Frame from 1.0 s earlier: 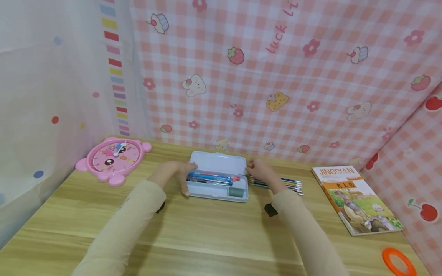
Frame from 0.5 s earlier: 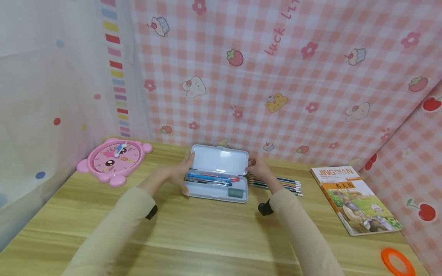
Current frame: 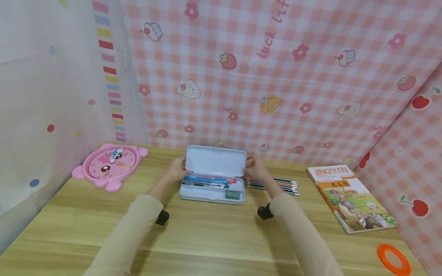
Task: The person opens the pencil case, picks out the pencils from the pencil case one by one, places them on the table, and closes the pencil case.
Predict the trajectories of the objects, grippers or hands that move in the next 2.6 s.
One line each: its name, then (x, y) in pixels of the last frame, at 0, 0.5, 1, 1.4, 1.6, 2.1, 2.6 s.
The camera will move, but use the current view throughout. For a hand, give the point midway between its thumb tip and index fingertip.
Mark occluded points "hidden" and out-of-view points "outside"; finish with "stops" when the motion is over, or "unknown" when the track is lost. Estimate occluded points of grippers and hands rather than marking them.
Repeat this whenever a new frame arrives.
left hand: (192, 164) (191, 167) (194, 167) (190, 163) (190, 168) (188, 178) (187, 182)
right hand: (240, 163) (241, 154) (241, 162) (240, 167) (239, 171) (237, 182) (235, 196)

